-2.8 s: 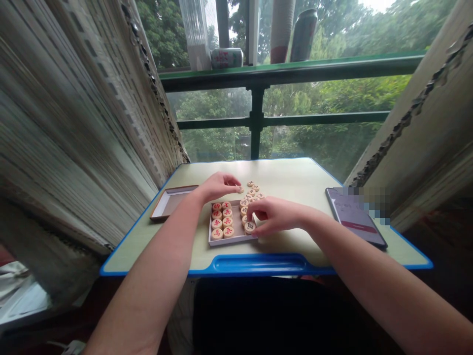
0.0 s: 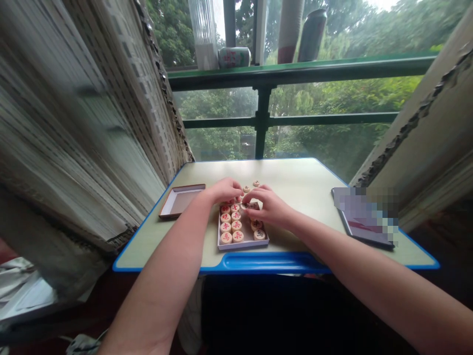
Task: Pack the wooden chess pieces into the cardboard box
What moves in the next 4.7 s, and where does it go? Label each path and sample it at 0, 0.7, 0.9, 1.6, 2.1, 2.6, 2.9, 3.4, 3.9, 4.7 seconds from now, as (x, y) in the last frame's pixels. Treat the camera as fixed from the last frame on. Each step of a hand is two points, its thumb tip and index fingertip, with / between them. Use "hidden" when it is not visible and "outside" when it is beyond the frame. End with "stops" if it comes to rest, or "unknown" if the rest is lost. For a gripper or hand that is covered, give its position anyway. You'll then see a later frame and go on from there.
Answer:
left hand: (243, 196)/(244, 199) (239, 193)/(245, 197) (239, 193)/(245, 196) (240, 188)/(246, 190) (238, 186)/(243, 189) (237, 186)/(242, 187) (237, 184)/(242, 185) (236, 185)/(240, 185) (234, 187)/(240, 184) (237, 190)/(236, 188)
right hand: (247, 209)/(245, 205) (247, 209)/(242, 207) (248, 209)/(243, 208) (246, 214)/(247, 209) (249, 213)/(247, 212) (248, 214)/(242, 211) (248, 215)/(242, 210) (271, 184)/(270, 181) (267, 201)/(266, 194) (263, 185)/(263, 184)

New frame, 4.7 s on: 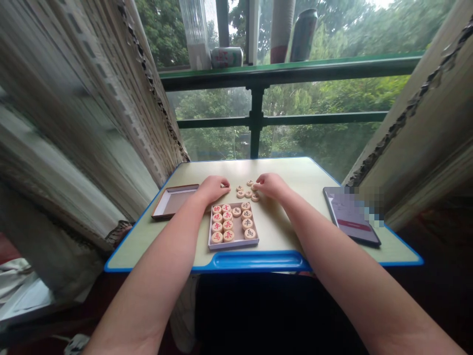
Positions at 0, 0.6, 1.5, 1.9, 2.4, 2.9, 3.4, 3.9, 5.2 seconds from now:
round wooden chess piece, black character: (255, 186) (257, 185) (235, 207) stops
right hand: (256, 185)/(257, 184) (256, 186)/(255, 183) (240, 211)/(233, 207) (240, 212)/(234, 210) (237, 213)/(235, 210) (238, 212)/(235, 209) (237, 212)/(236, 209) (235, 211)/(238, 207) (239, 212)/(233, 208)

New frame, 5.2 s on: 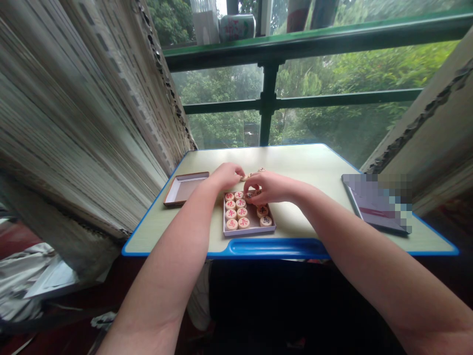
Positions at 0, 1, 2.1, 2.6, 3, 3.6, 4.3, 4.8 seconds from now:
round wooden chess piece, black character: (262, 171) (262, 171) (266, 171) (250, 176) (251, 172) (249, 169) (253, 164) (249, 202)
left hand: (238, 178)/(244, 178) (245, 180)/(246, 184) (249, 190)/(249, 192) (247, 188)/(249, 189) (250, 172)/(252, 174) (251, 167)/(249, 171) (249, 155)/(249, 166) (247, 152)/(247, 166)
right hand: (252, 200)/(245, 196) (268, 187)/(266, 181) (266, 172)/(265, 169) (253, 180)/(251, 173) (255, 176)/(250, 170) (251, 167)/(252, 168) (253, 168)/(252, 163) (255, 208)/(250, 202)

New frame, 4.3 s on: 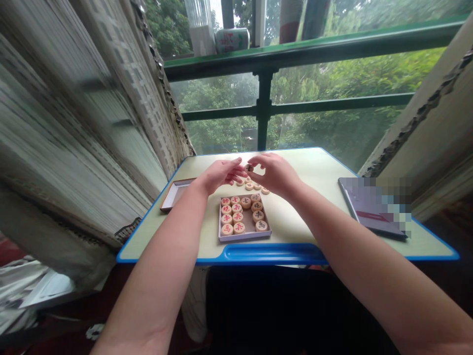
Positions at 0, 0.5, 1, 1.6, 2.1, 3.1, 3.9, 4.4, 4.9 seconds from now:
round wooden chess piece, black character: (249, 169) (245, 207) stops
left hand: (244, 160)/(245, 171) (242, 157)/(243, 170) (243, 159)/(243, 169) (244, 161)/(243, 169) (242, 159)/(240, 167) (241, 161)/(241, 168) (242, 165)/(240, 169) (238, 170)/(238, 171) (243, 184)/(244, 184)
right hand: (249, 173)/(247, 167) (251, 213)/(245, 207) (251, 213)/(248, 211) (251, 216)/(247, 210) (250, 213)/(246, 209) (249, 211)/(246, 208) (242, 208)/(232, 209) (261, 180)/(256, 179) (264, 192)/(263, 187)

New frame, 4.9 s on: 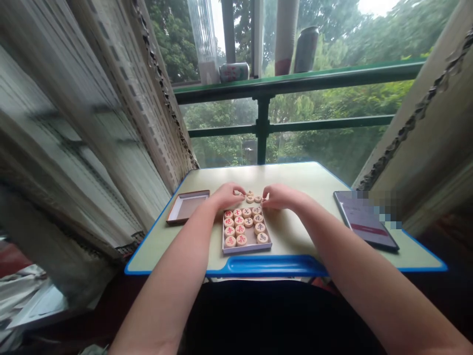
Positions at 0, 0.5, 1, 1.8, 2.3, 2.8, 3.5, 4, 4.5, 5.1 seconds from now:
round wooden chess piece, black character: hidden hidden hidden hidden (258, 199) (258, 199) (258, 195) (258, 195) (248, 203) (246, 218)
left hand: (245, 198)/(245, 197) (234, 191)/(239, 191) (232, 188)/(236, 189) (240, 196)/(244, 193) stops
right hand: (264, 205)/(263, 201) (247, 215)/(246, 210) (247, 214)/(247, 209) (251, 203)/(250, 202) (263, 196)/(260, 193) (261, 197)/(258, 196) (257, 194)/(256, 192) (257, 194)/(256, 193) (248, 206)/(244, 201) (249, 222)/(244, 220)

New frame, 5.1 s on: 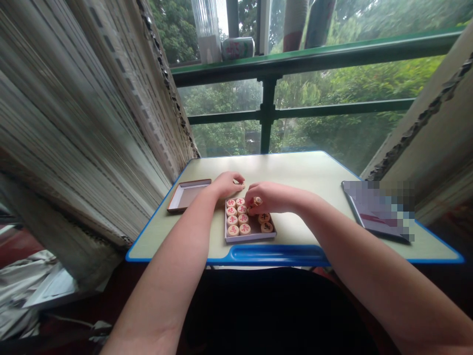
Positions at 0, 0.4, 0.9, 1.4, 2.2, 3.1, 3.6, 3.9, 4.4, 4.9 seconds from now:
round wooden chess piece, black character: (240, 183) (240, 183) (241, 183) (240, 184) (240, 184) (247, 180) (248, 181) (250, 182) stops
left hand: (243, 187)/(244, 183) (244, 187)/(244, 183) (244, 186)/(245, 182) (243, 186)/(244, 183) (243, 187)/(245, 183) (249, 184)/(249, 176) (249, 188)/(253, 175) stops
right hand: (253, 211)/(248, 209) (250, 211)/(248, 208) (256, 213)/(251, 207) (253, 214)/(251, 207) (248, 211)/(240, 211) (251, 182)/(250, 182) (251, 185)/(248, 183) (249, 187)/(249, 182) stops

